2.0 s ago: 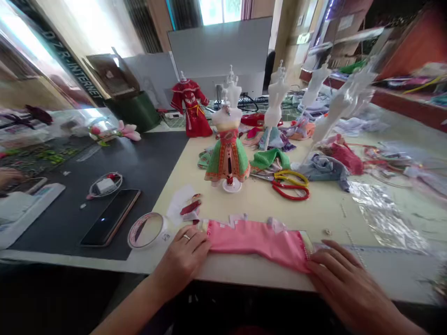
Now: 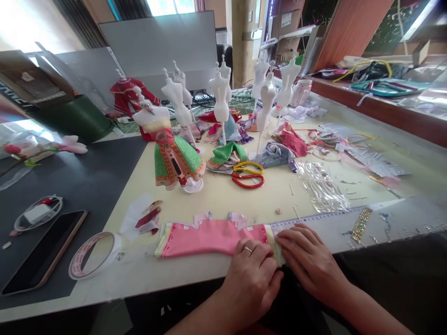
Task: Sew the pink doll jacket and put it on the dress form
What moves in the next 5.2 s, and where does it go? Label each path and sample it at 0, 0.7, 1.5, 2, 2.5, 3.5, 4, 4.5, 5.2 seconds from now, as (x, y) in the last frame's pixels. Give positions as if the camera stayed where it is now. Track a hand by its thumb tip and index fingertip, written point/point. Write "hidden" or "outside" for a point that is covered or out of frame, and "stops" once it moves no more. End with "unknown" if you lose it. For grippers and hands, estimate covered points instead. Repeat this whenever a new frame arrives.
pink doll jacket: (215, 238) (216, 238) (220, 238) (221, 238) (222, 239) (221, 244) (220, 245) (222, 234) (218, 227)
left hand: (279, 271)/(278, 269) (269, 250)/(273, 256) (276, 267)/(283, 264) (276, 265)/(284, 262) (273, 274)/(277, 261) (163, 246)/(160, 254) (162, 250)/(164, 243) (174, 216)/(179, 211) (179, 203)/(179, 199)
right hand: (289, 251)/(276, 241) (290, 249)/(276, 240) (290, 248)/(279, 240) (291, 246)/(280, 240) (289, 255)/(277, 246) (285, 257)/(276, 246) (282, 261)/(274, 244) (280, 274)/(273, 247) (266, 275)/(257, 251)

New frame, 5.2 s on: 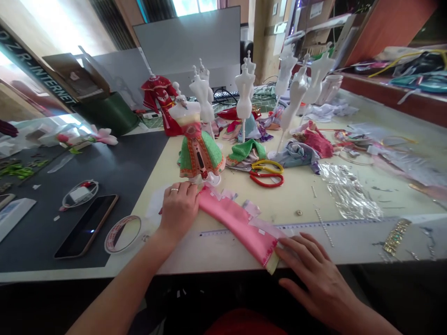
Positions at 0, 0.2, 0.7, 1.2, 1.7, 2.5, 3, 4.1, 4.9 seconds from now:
left hand: (200, 195)/(199, 191) (262, 261)/(267, 247) (261, 267)/(271, 261) (269, 262)/(272, 253) (265, 254)/(273, 251) (263, 248)/(270, 246) (274, 261)/(286, 258) (276, 261)/(288, 255) (281, 286)/(282, 260)
right hand: (283, 274)/(275, 249) (285, 272)/(275, 249) (295, 266)/(285, 251) (293, 266)/(282, 254) (294, 267)/(283, 254) (295, 269)/(283, 255) (297, 267)/(284, 257) stops

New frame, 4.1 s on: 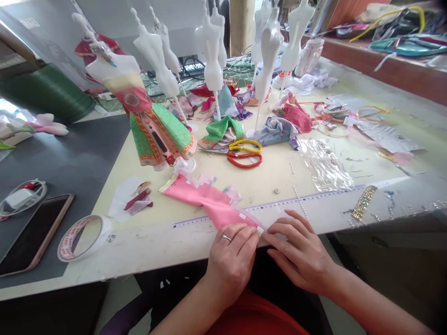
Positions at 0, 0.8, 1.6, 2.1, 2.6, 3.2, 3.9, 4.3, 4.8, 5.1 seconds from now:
pink doll jacket: (212, 203) (212, 209) (210, 203) (209, 201) (209, 201) (210, 202) (209, 202) (208, 201) (209, 199) (193, 196)
left hand: (252, 243)/(263, 236) (257, 267)/(257, 241) (258, 262)/(259, 235) (258, 261)/(258, 236) (258, 259)/(259, 235) (258, 260)/(259, 238) (259, 262)/(261, 240) (249, 235)/(254, 227) (247, 219)/(247, 223) (237, 196)/(240, 198)
right hand: (276, 247)/(263, 240) (273, 246)/(260, 240) (269, 237)/(259, 236) (259, 229)/(255, 234) (259, 229)/(259, 235) (264, 231)/(261, 236) (258, 226)/(263, 234) (266, 225)/(260, 229) (273, 225)/(266, 224) (256, 199)/(252, 196)

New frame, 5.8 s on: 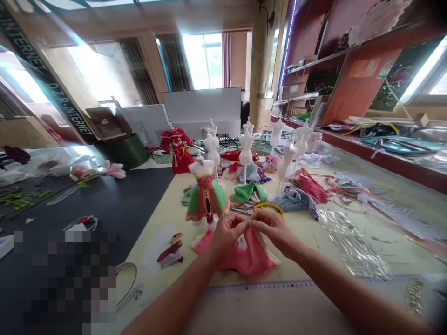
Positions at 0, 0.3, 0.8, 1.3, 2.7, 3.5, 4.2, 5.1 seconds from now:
pink doll jacket: (243, 253) (240, 252) (241, 258) (240, 258) (242, 258) (241, 258) (247, 261) (243, 261)
left hand: (250, 222)/(248, 225) (246, 226)/(245, 230) (247, 228)/(247, 232) (246, 229)/(247, 233) (247, 233)/(248, 235) (240, 227)/(242, 222) (245, 229)/(247, 231) (241, 229)/(244, 235)
right hand: (251, 222)/(252, 226) (246, 226)/(250, 231) (249, 228)/(253, 231) (249, 229)/(251, 233) (251, 231)/(251, 233) (251, 230)/(251, 233) (250, 231)/(249, 235) (249, 232)/(249, 237)

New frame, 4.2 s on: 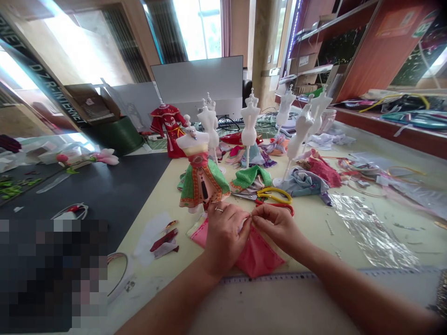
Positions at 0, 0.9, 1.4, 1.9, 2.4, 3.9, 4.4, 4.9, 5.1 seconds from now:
pink doll jacket: (250, 252) (246, 251) (243, 252) (243, 251) (239, 245) (244, 235) (248, 246) stops
left hand: (248, 216)/(250, 219) (243, 216)/(247, 223) (243, 214)/(245, 220) (240, 212)/(242, 218) outside (251, 212)/(250, 219) (258, 226)/(258, 234) (255, 225)/(256, 231) (255, 225)/(254, 231)
right hand: (254, 218)/(252, 222) (253, 220)/(252, 225) (253, 218)/(254, 222) (258, 216)/(258, 217) (259, 217)/(262, 218) (270, 204)/(269, 206) (263, 214)/(255, 214) (260, 224)/(264, 229) (261, 223)/(262, 231)

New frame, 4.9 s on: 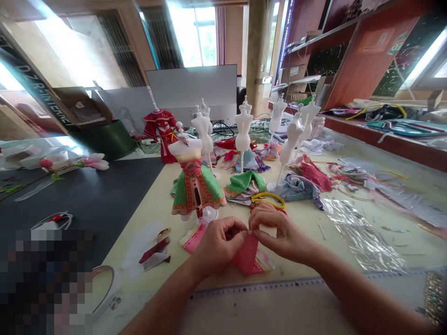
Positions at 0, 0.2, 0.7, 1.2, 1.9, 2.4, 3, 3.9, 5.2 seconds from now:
left hand: (249, 232)/(250, 239) (249, 232)/(248, 238) (251, 235)/(249, 239) (247, 235)/(251, 238) (246, 235)/(250, 239) (245, 234)/(248, 237) (243, 231)/(246, 231) (244, 229)/(247, 229) (240, 227)/(242, 233)

